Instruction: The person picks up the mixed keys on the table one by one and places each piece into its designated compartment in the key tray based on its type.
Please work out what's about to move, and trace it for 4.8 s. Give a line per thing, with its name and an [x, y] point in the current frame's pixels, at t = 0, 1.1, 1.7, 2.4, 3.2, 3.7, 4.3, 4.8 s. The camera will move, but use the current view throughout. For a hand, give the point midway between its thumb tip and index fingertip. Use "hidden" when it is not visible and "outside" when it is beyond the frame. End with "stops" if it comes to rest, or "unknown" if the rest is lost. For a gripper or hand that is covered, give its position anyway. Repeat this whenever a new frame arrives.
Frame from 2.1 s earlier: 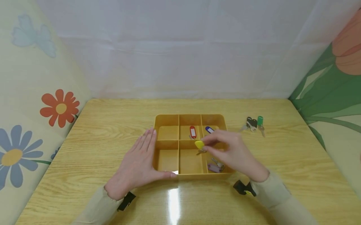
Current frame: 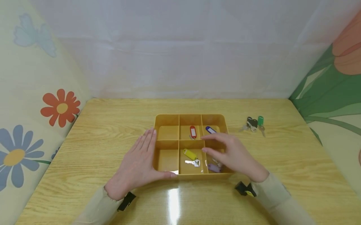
right hand: [196, 146] [212, 133] [219, 129] [228, 126] [242, 121] [249, 118] [254, 119] [259, 120]

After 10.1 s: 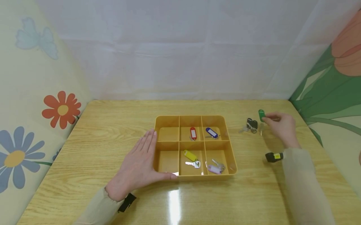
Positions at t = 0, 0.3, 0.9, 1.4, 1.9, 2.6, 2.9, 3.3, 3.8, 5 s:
key with green tag: [262, 119] [262, 116] [256, 108] [248, 105] [240, 106] [231, 107] [228, 108] [220, 110] [209, 112] [183, 115]
right hand: [258, 116] [257, 113] [252, 105] [245, 102] [236, 103] [228, 105] [225, 106] [216, 108] [204, 110] [178, 114]

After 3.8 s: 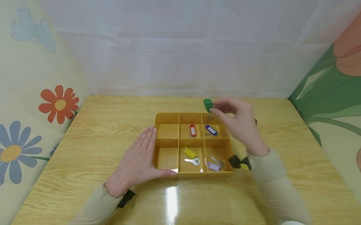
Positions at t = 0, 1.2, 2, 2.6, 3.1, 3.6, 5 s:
key with green tag: [209, 109] [183, 112] [173, 110] [167, 129] stops
right hand: [205, 108] [178, 111] [168, 107] [170, 105] [178, 104] [186, 104] [209, 105]

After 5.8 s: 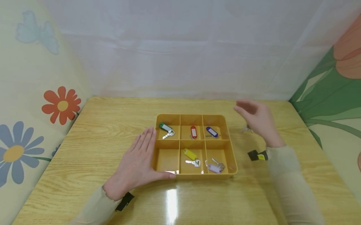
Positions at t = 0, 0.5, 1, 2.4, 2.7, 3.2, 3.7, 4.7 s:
right hand: [229, 104] [240, 104] [249, 104] [252, 112] [251, 115] [248, 119] [246, 122] [244, 127]

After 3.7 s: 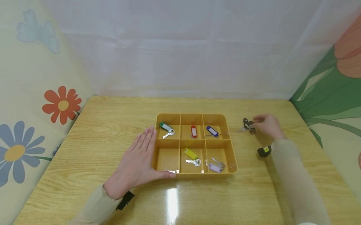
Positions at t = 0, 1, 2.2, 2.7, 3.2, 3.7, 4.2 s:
key with black tag: [252, 126] [249, 128] [253, 126] [252, 122] [252, 118] [250, 115] [251, 112]
right hand: [247, 122] [244, 127] [248, 121] [247, 117] [247, 112] [246, 108] [247, 105]

